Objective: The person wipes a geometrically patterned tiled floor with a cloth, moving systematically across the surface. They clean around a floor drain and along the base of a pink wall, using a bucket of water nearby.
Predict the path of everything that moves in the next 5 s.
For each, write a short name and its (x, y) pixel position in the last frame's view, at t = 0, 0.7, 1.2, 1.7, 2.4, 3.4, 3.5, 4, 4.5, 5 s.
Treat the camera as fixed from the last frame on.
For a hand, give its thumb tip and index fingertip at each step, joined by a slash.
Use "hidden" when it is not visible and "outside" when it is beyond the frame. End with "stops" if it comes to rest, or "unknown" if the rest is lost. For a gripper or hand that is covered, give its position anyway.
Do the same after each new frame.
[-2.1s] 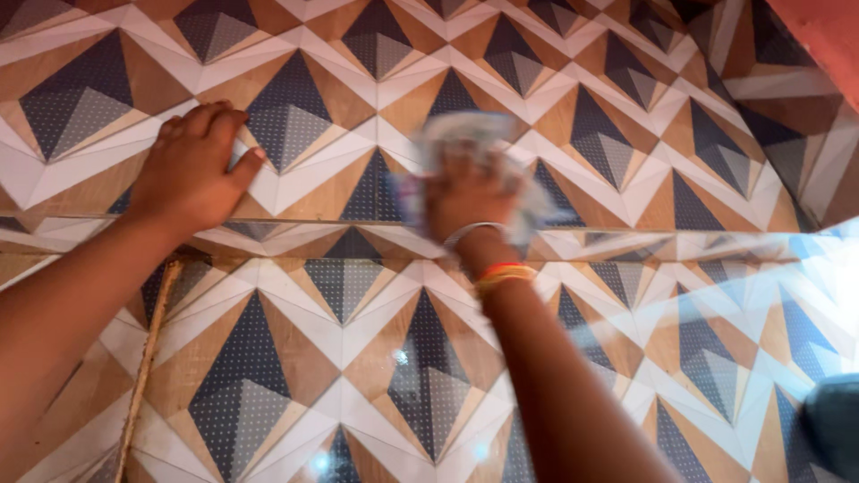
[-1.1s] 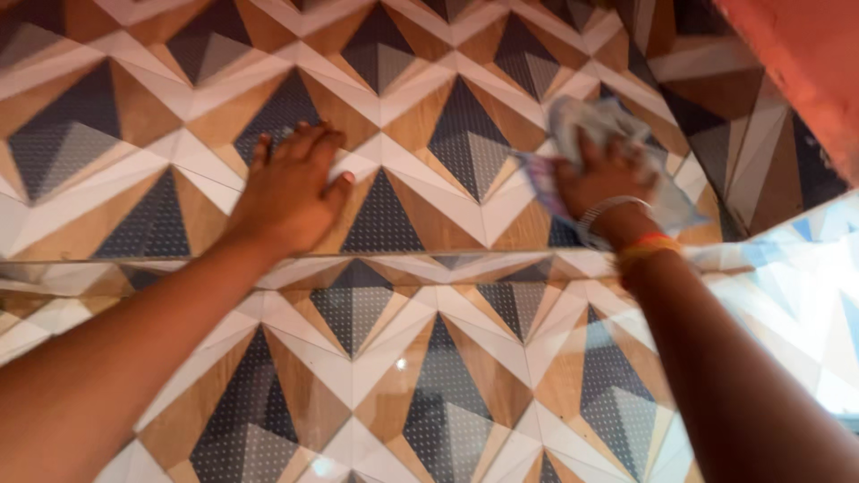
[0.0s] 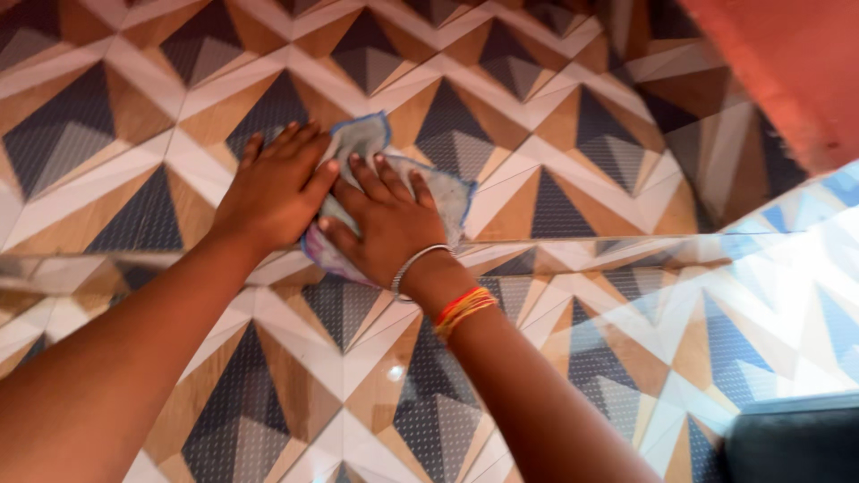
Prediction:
grey cloth with blue trim: (387, 195) (397, 185) (640, 178) (396, 204) (478, 203) (578, 219) (553, 222) (557, 172) (637, 217) (598, 263)
left hand: (332, 165)/(326, 134) (319, 170)/(318, 138) (319, 170)/(314, 130) (304, 172)/(302, 134) (307, 166)/(305, 130) (507, 188)/(503, 144) (495, 184)/(494, 149) (479, 170)/(475, 143) (485, 177)/(476, 143) (468, 189)/(487, 160)
right hand: (333, 223)/(346, 163) (351, 200)/(360, 155) (605, 179)/(633, 149) (368, 228)/(369, 179) (445, 205)/(483, 175) (627, 204)/(629, 214) (570, 202)/(592, 204) (525, 173)/(555, 149) (671, 226)/(670, 229) (588, 276)/(602, 239)

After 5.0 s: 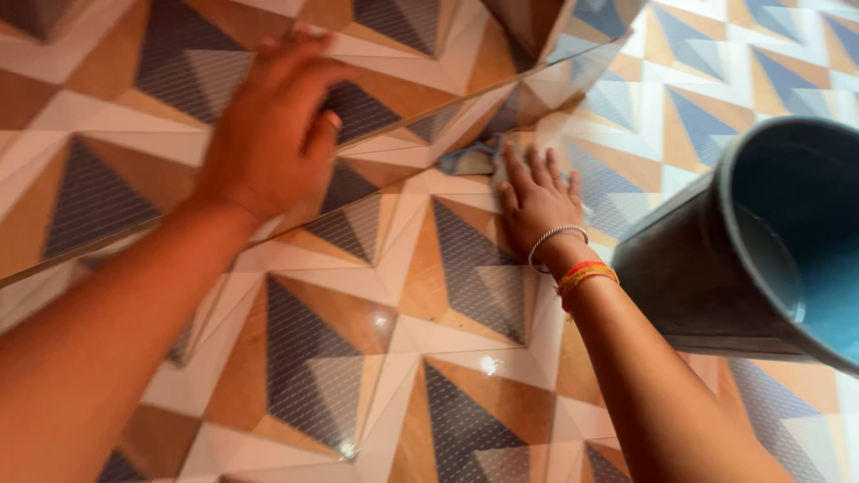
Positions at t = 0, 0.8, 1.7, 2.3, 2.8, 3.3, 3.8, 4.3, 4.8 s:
grey cloth with blue trim: (510, 168) (530, 175) (213, 278) (416, 178) (368, 295) (344, 262) (546, 261) (122, 363) (217, 345)
left hand: (330, 117)/(340, 75) (140, 305)/(178, 245) (162, 303)/(171, 212) (348, 181)/(349, 145) (282, 275)/(303, 239) (244, 238)/(282, 222) (164, 255)/(203, 225) outside/(38, 237) outside
right hand: (502, 185)/(510, 141) (487, 205)/(507, 159) (162, 195)/(143, 211) (445, 140)/(406, 60) (432, 308)/(373, 264) (329, 309)/(293, 262) (476, 266)/(509, 194) outside (101, 348)/(175, 254)

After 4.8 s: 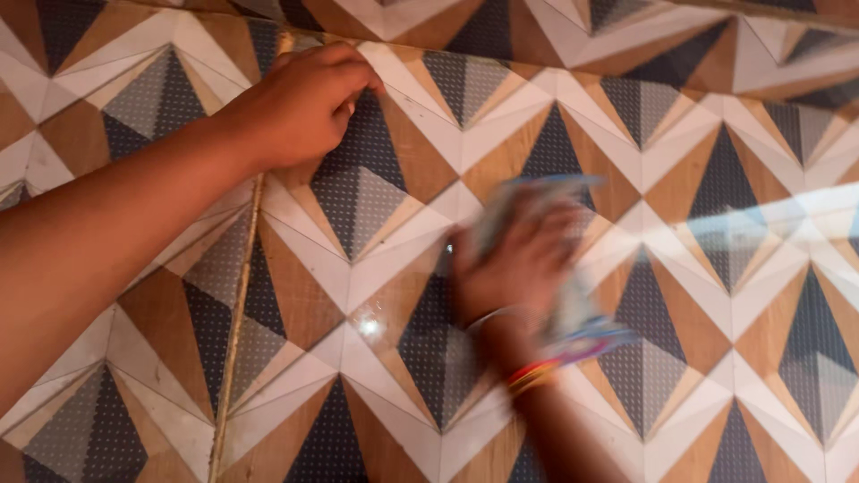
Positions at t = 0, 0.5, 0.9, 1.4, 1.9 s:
grey cloth with blue trim: (540, 268) (390, 203) (428, 292) (649, 279) (588, 326)
left hand: (348, 106)/(376, 88) (321, 133)/(330, 115) (431, 158)/(444, 137) (570, 180)/(590, 150) (565, 196)/(584, 166)
right hand: (463, 225)/(544, 185) (291, 188)/(344, 128) (349, 302)/(370, 226) (604, 317)/(600, 250) (552, 364)/(550, 305)

